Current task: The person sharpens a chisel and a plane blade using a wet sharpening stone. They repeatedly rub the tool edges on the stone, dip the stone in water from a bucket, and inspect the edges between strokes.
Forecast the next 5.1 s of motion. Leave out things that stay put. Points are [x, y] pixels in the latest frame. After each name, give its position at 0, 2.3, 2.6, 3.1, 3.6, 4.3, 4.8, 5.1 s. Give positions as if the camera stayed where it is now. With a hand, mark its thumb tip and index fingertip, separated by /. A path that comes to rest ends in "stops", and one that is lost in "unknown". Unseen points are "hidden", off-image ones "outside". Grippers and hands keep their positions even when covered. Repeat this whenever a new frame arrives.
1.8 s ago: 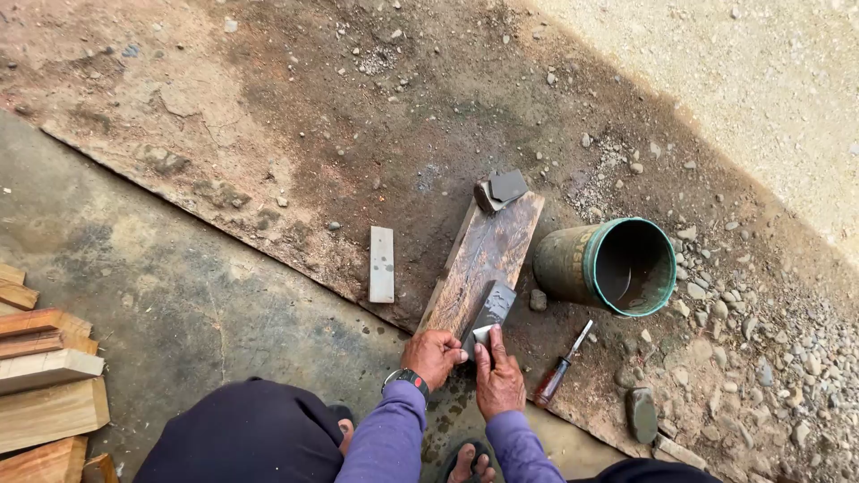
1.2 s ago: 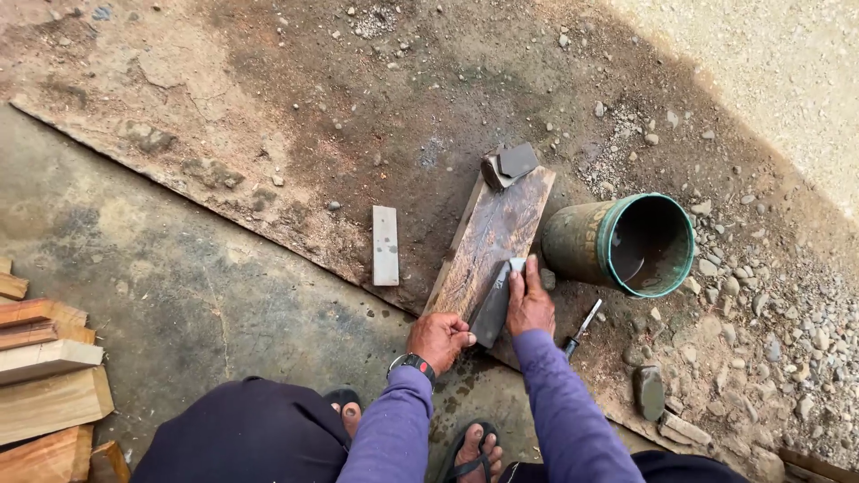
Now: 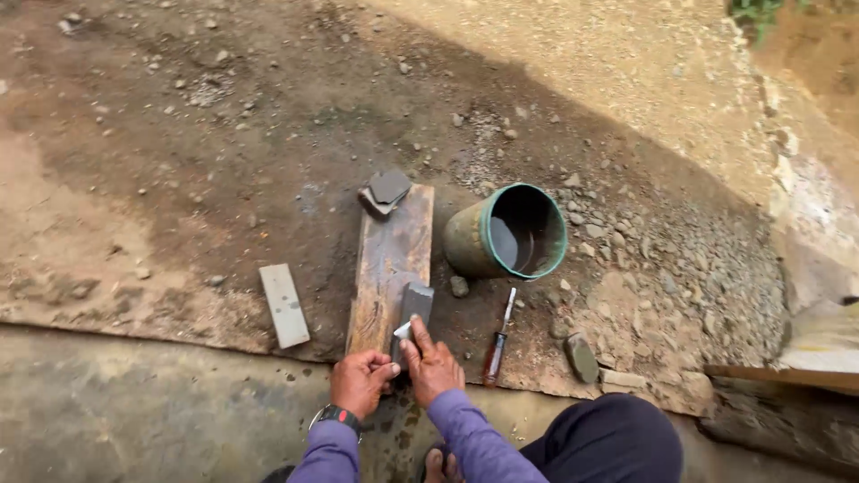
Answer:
wide chisel with wooden handle: [420, 357] [429, 301] [430, 306] [423, 357] [432, 313] [471, 364] [443, 318] [426, 357]
left hand: [394, 367]/[389, 366] [398, 368]/[392, 367] [397, 362]/[391, 362] [397, 367]/[388, 364] [397, 363]/[388, 360] [431, 364]/[389, 332] [415, 367]/[378, 346] [390, 371]/[378, 364]
right hand: [404, 345]/[416, 316] [415, 287]/[426, 270] [410, 304]/[420, 283] [411, 333]/[422, 307] [412, 315]/[422, 290] [490, 299]/[459, 303] [424, 309]/[430, 283] [409, 347]/[416, 322]

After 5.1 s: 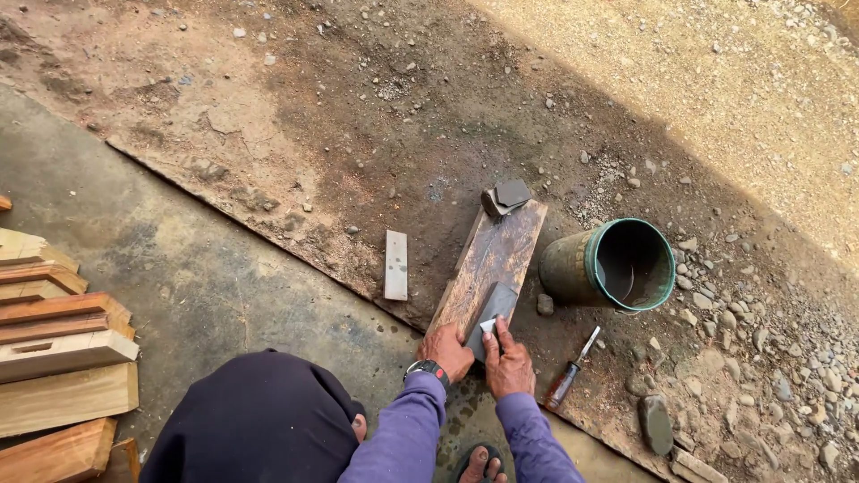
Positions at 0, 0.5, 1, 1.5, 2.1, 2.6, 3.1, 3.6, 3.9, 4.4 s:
wide chisel with wooden handle: [499, 353] [510, 335] [510, 327] [495, 351] [495, 352] [522, 310] [495, 355] [517, 312] [523, 313] [536, 357]
right hand: [488, 337]/[499, 319] [498, 318]/[510, 302] [498, 310]/[512, 296] [486, 328]/[499, 308] [481, 336]/[496, 318] [510, 289]/[522, 280] [484, 334]/[497, 315] [500, 301]/[514, 288] [510, 294]/[524, 285] [556, 299]/[530, 293]

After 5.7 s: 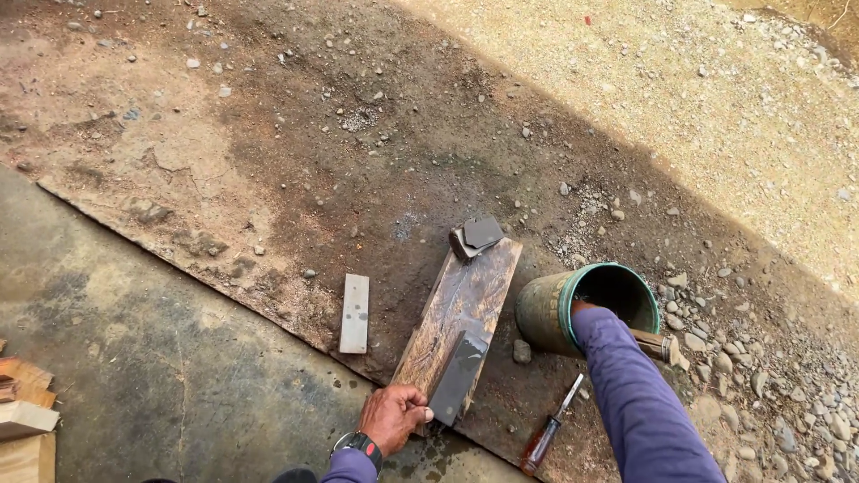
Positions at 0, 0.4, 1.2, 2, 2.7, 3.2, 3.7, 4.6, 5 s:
wide chisel with wooden handle: [642, 341] [604, 313] [473, 398] [461, 416] [470, 410] [511, 415] [528, 446] [508, 441] [481, 438]
two-sided gray and pale green sharpening stone: [458, 380] [457, 378] [460, 377] [466, 368] [466, 373] [463, 377] [459, 376] [452, 363] [454, 361]
left hand: [428, 415]/[420, 410] [426, 417]/[418, 412] [428, 419]/[421, 410] [428, 417]/[421, 412] [430, 419]/[423, 410] [432, 416]/[425, 410] [451, 426]/[423, 400] [439, 390]/[438, 368] [441, 394]/[437, 371]
right hand: [577, 302]/[577, 302] [588, 313]/[591, 305] [454, 384]/[467, 359] [451, 394]/[462, 368] [452, 392]/[461, 363] [503, 346]/[499, 329] [546, 391]/[540, 376] [513, 387]/[519, 369] [482, 385]/[490, 368]

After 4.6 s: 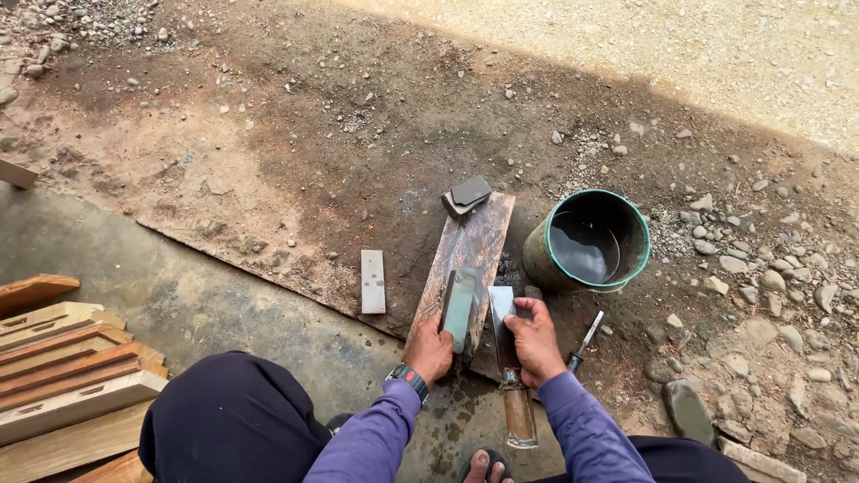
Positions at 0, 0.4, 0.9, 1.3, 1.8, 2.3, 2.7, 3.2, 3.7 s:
wide chisel with wooden handle: [510, 368] [489, 370] [478, 368] [468, 389] [520, 356] [573, 355] [681, 393] outside [737, 447]
two-sided gray and pale green sharpening stone: [459, 311] [461, 310] [471, 309] [473, 313] [463, 305] [479, 246] stops
left hand: [442, 331]/[442, 314] [445, 335]/[441, 317] [448, 352]/[440, 342] [441, 347]/[438, 343] [454, 343]/[440, 299] [455, 242]/[439, 224] [573, 373]/[560, 343] [586, 428]/[578, 400] [542, 437]/[536, 405]
right hand: [507, 319]/[514, 304] [483, 323]/[490, 309] [455, 332]/[477, 311] [448, 348]/[473, 326] [502, 290]/[520, 262] [580, 300]/[584, 273] [732, 332]/[736, 313] outside [709, 406]/[734, 399]

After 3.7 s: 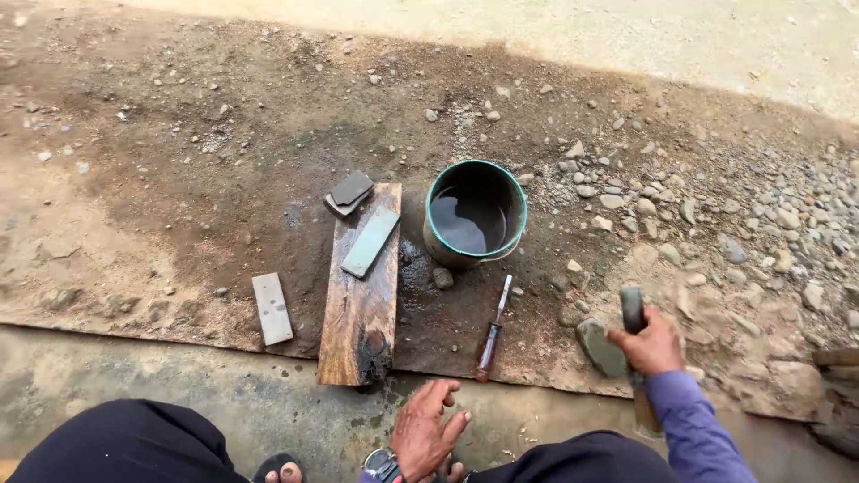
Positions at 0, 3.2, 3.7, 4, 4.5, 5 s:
wide chisel with wooden handle: [640, 362] hidden [469, 331] [413, 378] [388, 358] [390, 400]
rounded olive-green honing stone: [603, 347] hidden [381, 318] [389, 319] [404, 324] [414, 315]
left hand: [464, 414]/[454, 383] [402, 352]/[400, 296] [371, 355]/[341, 336] [370, 360]/[333, 344] [375, 361]/[338, 341] [360, 355]/[337, 340]

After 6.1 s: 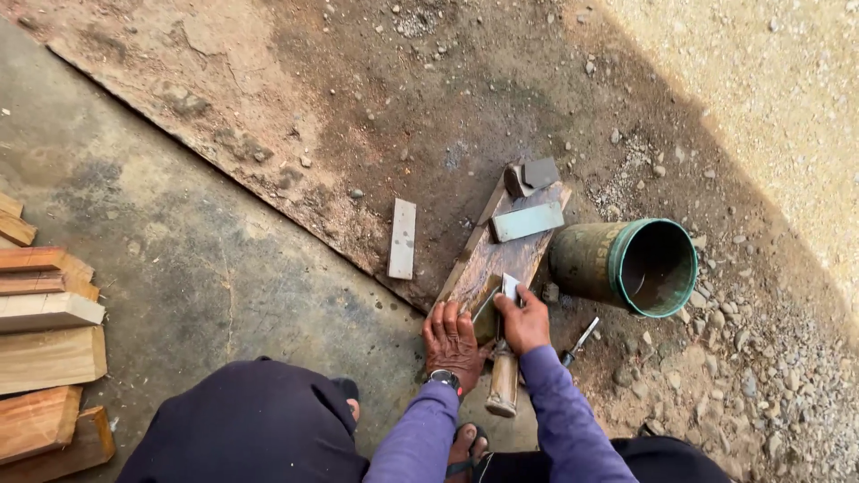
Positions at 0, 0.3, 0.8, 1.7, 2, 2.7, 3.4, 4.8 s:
wide chisel with wooden handle: [506, 346] [512, 350] [500, 406] [503, 400] [503, 397] [512, 396] [525, 358] [506, 384]
right hand: [491, 311]/[508, 299] [497, 318]/[513, 306] [493, 335]/[510, 322] [494, 334]/[508, 322] [495, 336]/[506, 324] [496, 337]/[510, 324] [504, 322]/[513, 314] [492, 322]/[502, 309]

